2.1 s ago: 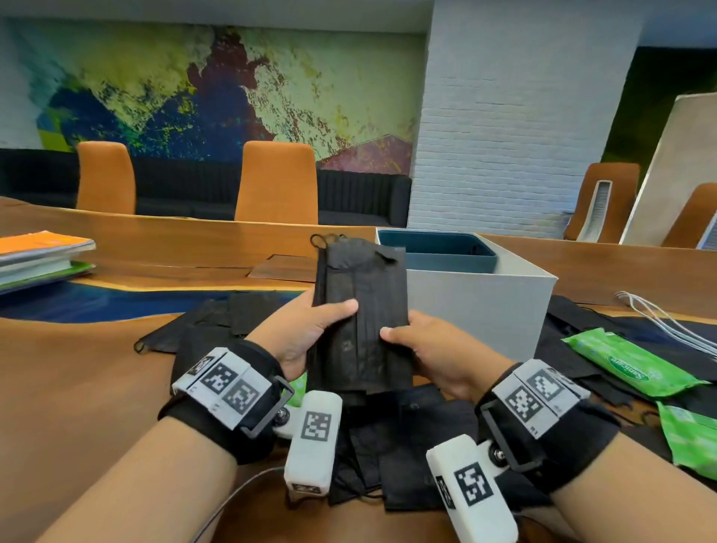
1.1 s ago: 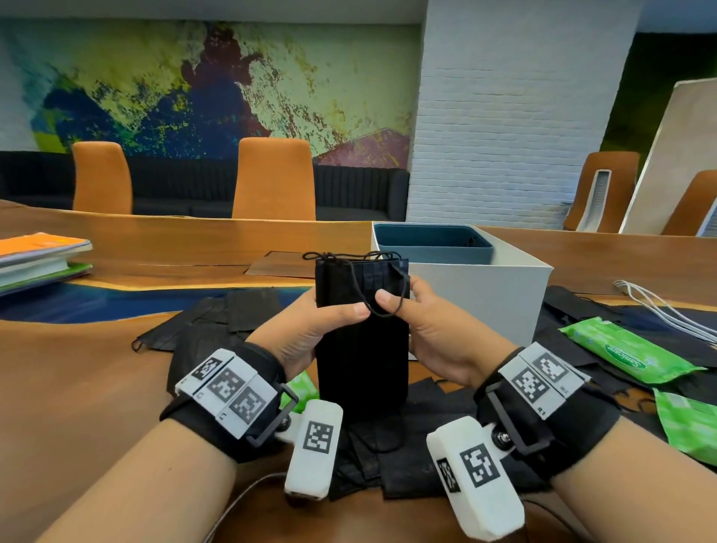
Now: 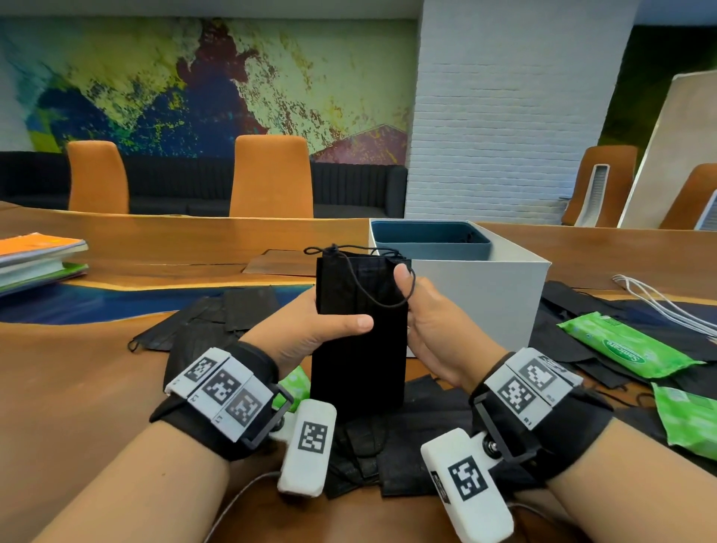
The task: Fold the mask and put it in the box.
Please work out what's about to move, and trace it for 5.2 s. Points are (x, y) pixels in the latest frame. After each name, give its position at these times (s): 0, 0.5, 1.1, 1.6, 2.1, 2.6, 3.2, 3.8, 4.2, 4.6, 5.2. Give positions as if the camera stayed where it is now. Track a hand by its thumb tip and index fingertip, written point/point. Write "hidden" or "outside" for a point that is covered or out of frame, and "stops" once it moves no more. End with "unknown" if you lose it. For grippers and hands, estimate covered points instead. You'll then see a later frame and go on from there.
stack of black face masks: (361, 334) (362, 335) (329, 307) (305, 293) (306, 291) (305, 297) (315, 313) (318, 317) (323, 323) (359, 342) (314, 291)
small bunch of black masks: (409, 439) (409, 439) (409, 439) (409, 439) (423, 446) (451, 309) (395, 338) (401, 339) (393, 325) (405, 312) (452, 311)
left hand: (375, 322)/(382, 282) (376, 336)/(382, 310) (335, 304)/(340, 284) (307, 282)/(317, 265) (308, 282)/(317, 266) (315, 287)/(312, 270) (332, 295)/(343, 289) (333, 290)/(340, 287) (336, 278)/(356, 297) (376, 332)/(379, 316) (303, 268)/(308, 253)
right hand: (391, 261)/(370, 282) (388, 283)/(396, 241) (398, 304)/(386, 305) (429, 425)/(415, 401) (439, 417)/(440, 403) (449, 289)/(424, 277) (408, 318)/(381, 288) (403, 291)/(396, 274) (404, 275)/(406, 251) (401, 273)/(400, 256) (433, 268)/(433, 275)

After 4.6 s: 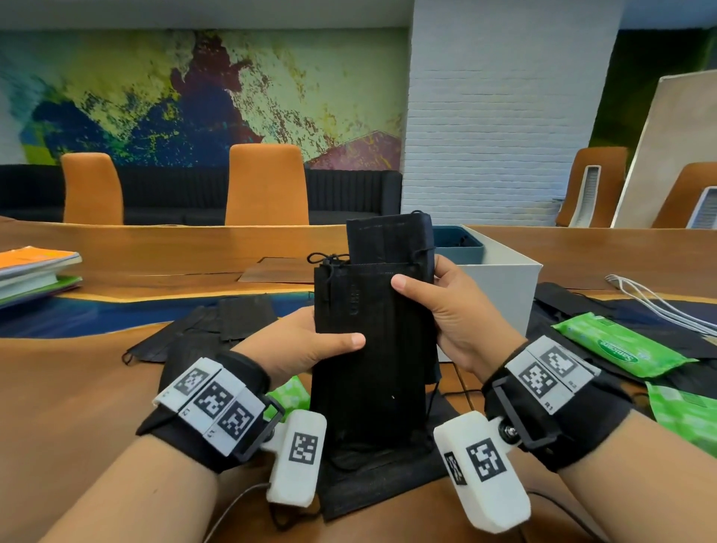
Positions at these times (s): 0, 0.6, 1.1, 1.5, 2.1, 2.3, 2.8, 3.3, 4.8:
stack of black face masks: (353, 349) (307, 299) (318, 308) (352, 320) (357, 328) (359, 328) (365, 333) (366, 341) (326, 217)
small bunch of black masks: (394, 319) (442, 317) (409, 275) hidden hidden hidden hidden hidden hidden
left hand: (369, 339)/(372, 322) (295, 276)/(300, 261) (304, 270)/(318, 265) (322, 278)/(339, 277) (331, 280)/(349, 295) (315, 267)/(345, 295) (328, 282)/(353, 290) (354, 305)/(361, 287) (298, 202)/(309, 208)
right hand: (393, 280)/(392, 262) (425, 274)/(425, 280) (438, 248)/(415, 232) (394, 298)/(387, 285) (389, 308)/(391, 282) (397, 306)/(384, 291) (394, 309)/(378, 294) (384, 313)/(374, 302) (397, 263)/(397, 278)

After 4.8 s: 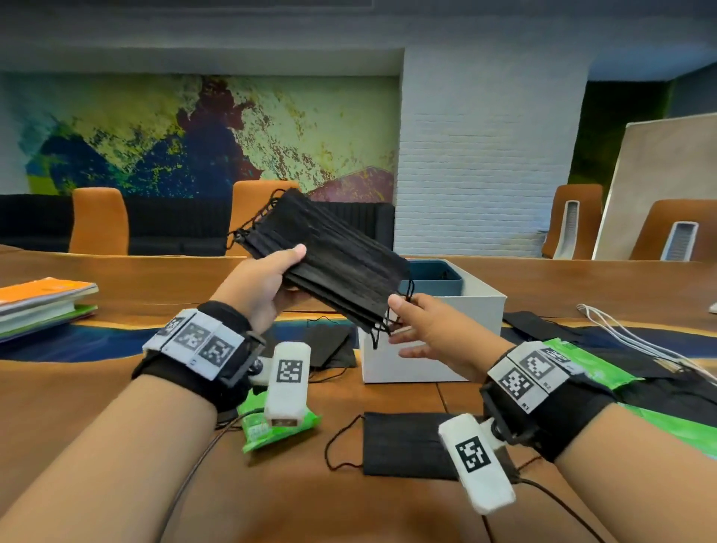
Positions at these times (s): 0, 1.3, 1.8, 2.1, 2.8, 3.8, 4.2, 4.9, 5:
stack of black face masks: (327, 257) (420, 207) (410, 255) (409, 271) (399, 272) hidden hidden hidden hidden
black pleated face mask: (420, 446) (420, 446) (420, 446) (420, 446) (420, 446) (420, 446) (429, 465) (432, 336) (429, 319)
left hand: (306, 247)/(314, 251) (368, 288)/(361, 298) (369, 295)/(371, 301) (369, 294)/(372, 298) (371, 291)/(372, 299) (401, 407)/(376, 396) (381, 420)/(378, 411) (388, 338)/(395, 329) (387, 312)/(390, 300)
right hand: (385, 296)/(385, 307) (463, 208)/(458, 211) (448, 248)/(442, 254) (442, 260)/(442, 259) (473, 200)/(467, 221) (483, 429)/(477, 411) (482, 435)/(488, 428) (479, 311)/(468, 295) (482, 290)/(477, 298)

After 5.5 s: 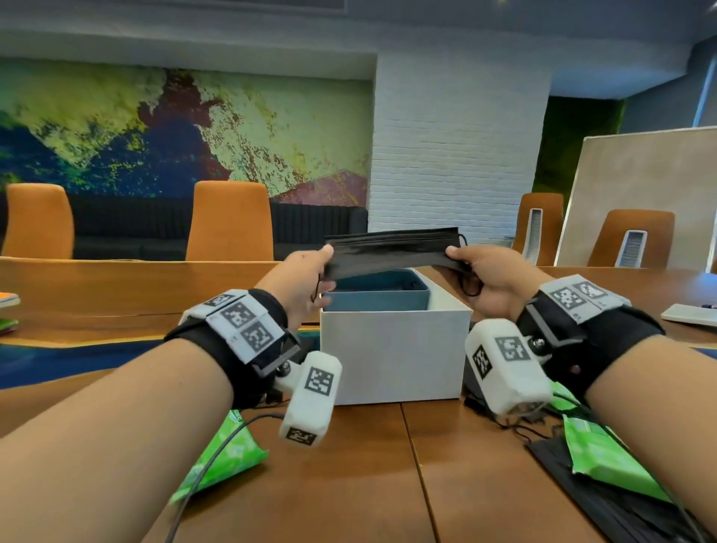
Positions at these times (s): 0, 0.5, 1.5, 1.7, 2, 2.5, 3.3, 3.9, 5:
black pleated face mask: (394, 252) (404, 242) (361, 283) (361, 283) hidden hidden hidden hidden hidden
green wet wipes pack: (224, 453) (224, 453) (224, 453) (224, 453) (224, 453) (224, 453) (266, 448) (318, 471) (326, 477)
black pleated face mask: (144, 414) (144, 414) (144, 414) (144, 414) (144, 414) (144, 414) (144, 414) (144, 414) (154, 387)
left hand: (333, 251)/(337, 258) (334, 313)/(332, 302) (333, 309)/(325, 296) (334, 310)/(325, 297) (312, 302)/(303, 313) (182, 366)/(168, 385) (243, 401)/(243, 420) (171, 380)/(147, 390) (167, 390)/(147, 393)
right hand: (446, 250)/(440, 250) (448, 225)/(443, 231) (403, 242)/(413, 255) (408, 211)/(408, 224) (388, 188)/(381, 204) (275, 365)/(279, 387) (262, 395)/(279, 415) (317, 420)/(336, 425) (281, 338)/(286, 360)

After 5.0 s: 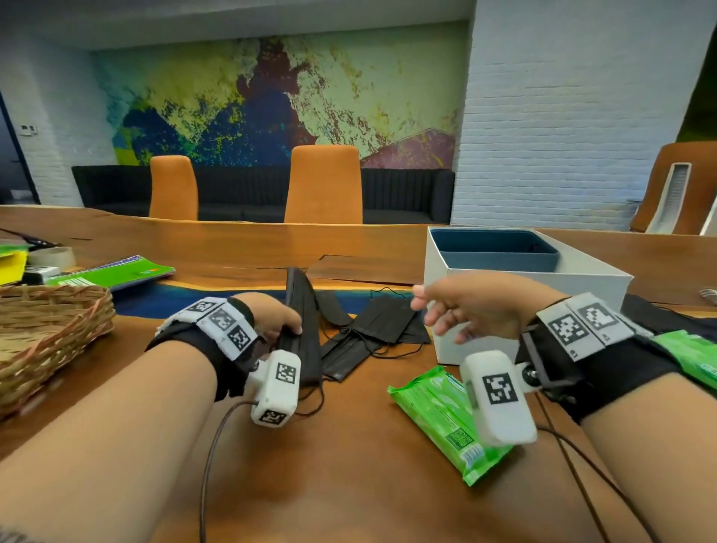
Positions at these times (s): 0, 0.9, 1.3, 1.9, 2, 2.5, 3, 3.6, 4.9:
black pleated face mask: (303, 325) (290, 291) (288, 288) (290, 292) (291, 294) (301, 284) (301, 280) (327, 281) (343, 324)
small bunch of black masks: (384, 318) (384, 318) (383, 322) (382, 328) (380, 320) (401, 276) (426, 240) (364, 285) hidden
black pleated face mask: (345, 354) (345, 354) (345, 354) (354, 388) (355, 394) (372, 372) stops
left hand: (301, 331)/(287, 331) (283, 292)/(286, 277) (281, 288)/(283, 273) (284, 289)/(285, 276) (286, 288)/(289, 278) (292, 275)/(298, 262) (289, 274)/(299, 250) (329, 278)/(348, 260) (365, 312)/(358, 287)
right hand: (412, 291)/(414, 313) (376, 280)/(385, 285) unknown

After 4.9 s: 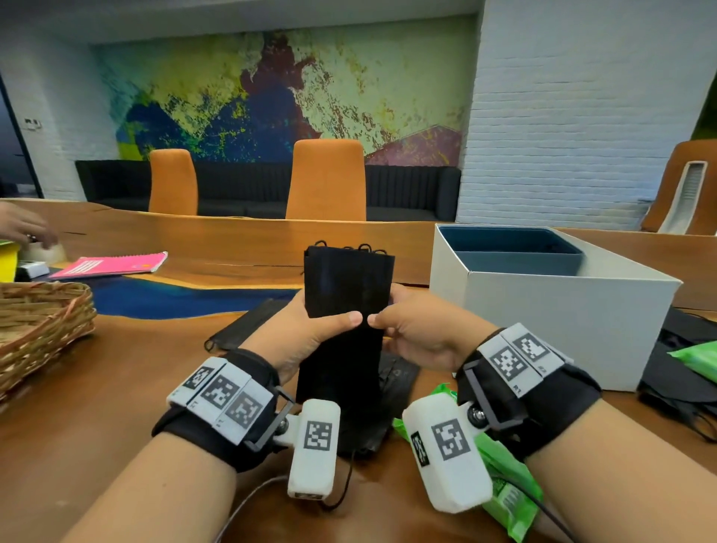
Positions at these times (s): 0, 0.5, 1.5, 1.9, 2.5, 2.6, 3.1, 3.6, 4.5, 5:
black pleated face mask: (343, 330) (352, 311) (278, 286) (280, 289) (284, 293) (286, 295) (299, 295) (332, 319) (351, 340) (332, 299)
black pleated face mask: (381, 409) (381, 409) (381, 409) (381, 409) (299, 473) (312, 458) (397, 367) (396, 345) hidden hidden
left hand: (367, 318)/(359, 288) (347, 329)/(355, 298) (277, 278)/(284, 271) (280, 282)/(288, 276) (281, 287)/(288, 280) (283, 288)/(289, 279) (292, 284)/(297, 277) (353, 294)/(370, 299) (358, 343)/(371, 312) (328, 290)/(340, 279)
right hand: (367, 324)/(348, 299) (372, 295)/(372, 266) (369, 351)/(386, 354) (377, 375)/(385, 370) (367, 391)/(381, 387) (370, 391)/(383, 382) (413, 289)/(407, 287) (403, 257)/(406, 260) (341, 323)/(357, 275) (358, 322)/(349, 315)

